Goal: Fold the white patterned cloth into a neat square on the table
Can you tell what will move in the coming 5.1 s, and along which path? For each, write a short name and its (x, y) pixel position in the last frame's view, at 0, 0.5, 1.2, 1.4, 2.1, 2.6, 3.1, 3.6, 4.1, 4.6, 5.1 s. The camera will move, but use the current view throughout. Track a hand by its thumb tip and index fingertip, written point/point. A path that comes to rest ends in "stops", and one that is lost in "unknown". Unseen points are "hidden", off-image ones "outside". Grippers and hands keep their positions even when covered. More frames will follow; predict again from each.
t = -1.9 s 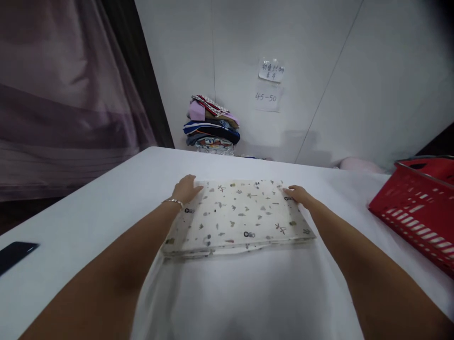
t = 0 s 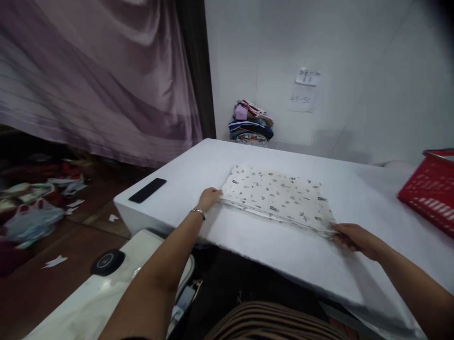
left hand: (221, 191)/(219, 196) (223, 195)/(218, 199) (222, 192)/(217, 197) (222, 192)/(217, 197) (226, 193)/(220, 192) (252, 210)/(254, 208) (267, 212)/(268, 212) (265, 211)/(265, 213) (270, 207)/(273, 207) (268, 207)/(271, 208) (260, 176)/(258, 170)
right hand: (330, 225)/(335, 234) (325, 222)/(327, 226) (322, 224)/(331, 233) (321, 225)/(332, 234) (331, 226)/(340, 231) (333, 228)/(339, 230) (303, 224)/(298, 221) (305, 223)/(298, 221) (318, 184)/(319, 184) (314, 179)/(316, 179) (293, 184)/(294, 177)

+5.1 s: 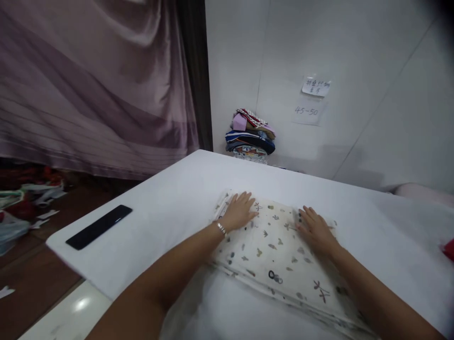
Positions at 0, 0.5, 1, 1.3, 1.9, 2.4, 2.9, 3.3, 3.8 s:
left hand: (256, 214)/(253, 203) (249, 204)/(241, 193) (229, 205)/(225, 197) (225, 202)/(221, 196) (207, 259)/(213, 251) (231, 273)/(236, 267) (240, 272)/(243, 267) (238, 269)/(241, 266) (258, 276)/(263, 270)

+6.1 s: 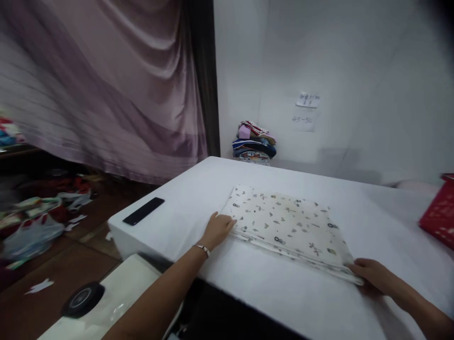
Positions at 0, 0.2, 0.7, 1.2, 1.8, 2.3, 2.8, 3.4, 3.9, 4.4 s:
white patterned cloth: (282, 225) (278, 220) (273, 219) (274, 220) (271, 223) (274, 224) (279, 224) (283, 222) (274, 218) (277, 216)
left hand: (234, 221)/(234, 224) (248, 213)/(247, 209) (248, 209)/(246, 202) (255, 193)/(249, 186) unknown

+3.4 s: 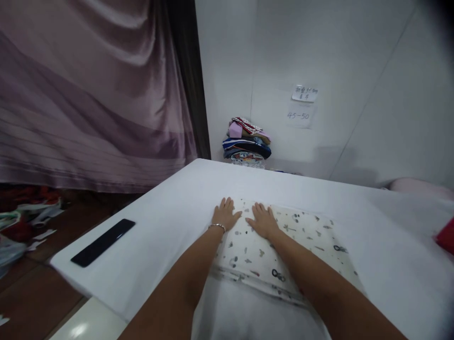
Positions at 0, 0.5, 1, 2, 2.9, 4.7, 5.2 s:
white patterned cloth: (284, 245) (273, 241) (277, 241) (272, 239) (272, 242) (298, 266) (301, 268)
left hand: (240, 211)/(233, 200) (240, 210)/(233, 198) (247, 229)/(245, 214) (250, 247)/(247, 229) (250, 247)/(248, 230) (221, 283)/(226, 278) (219, 272)/(214, 261)
right hand: (248, 216)/(253, 204) (247, 243)/(251, 223) (250, 261)/(253, 235) (351, 255)/(348, 249) (363, 298)/(377, 313) (396, 326)/(401, 321) unknown

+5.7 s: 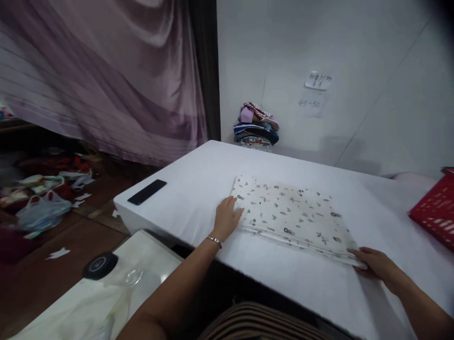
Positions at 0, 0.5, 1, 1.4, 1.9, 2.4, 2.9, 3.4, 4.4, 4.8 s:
white patterned cloth: (289, 213) (283, 209) (275, 208) stops
left hand: (242, 209)/(238, 199) (258, 206)/(255, 199) (326, 198)/(323, 196) (333, 196)/(322, 196) (323, 197)/(321, 198) (322, 195)/(320, 196) (309, 191)/(303, 184) (305, 189)/(298, 181) (332, 203)/(328, 192) (337, 208)/(333, 195)

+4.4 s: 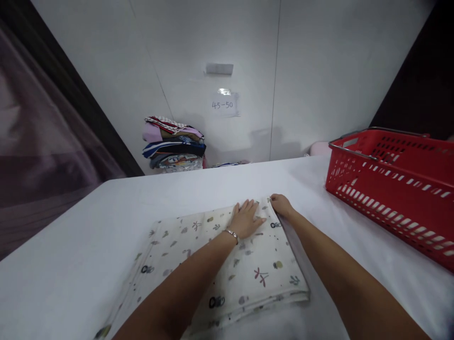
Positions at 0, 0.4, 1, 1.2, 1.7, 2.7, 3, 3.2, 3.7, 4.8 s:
white patterned cloth: (211, 259) (210, 259) (210, 257) (209, 257) (207, 258) (207, 265) (206, 265) (206, 267) (205, 265) (205, 271)
left hand: (266, 221)/(260, 204) (272, 222)/(267, 205) (267, 220)/(268, 206) (271, 227)/(272, 211) (271, 229)/(273, 213) (301, 307)/(292, 282) (301, 306)/(294, 290) (294, 302)/(294, 293) (282, 297)/(293, 289) (277, 289)/(276, 275)
right hand: (269, 202)/(268, 204) (269, 202)/(268, 204) (275, 222)/(277, 222) (276, 222)/(277, 221) (281, 239)/(282, 239) (291, 268)/(294, 268) (294, 272)/(297, 274) (295, 272)/(299, 274) (297, 272)/(300, 275) (293, 266)/(303, 277)

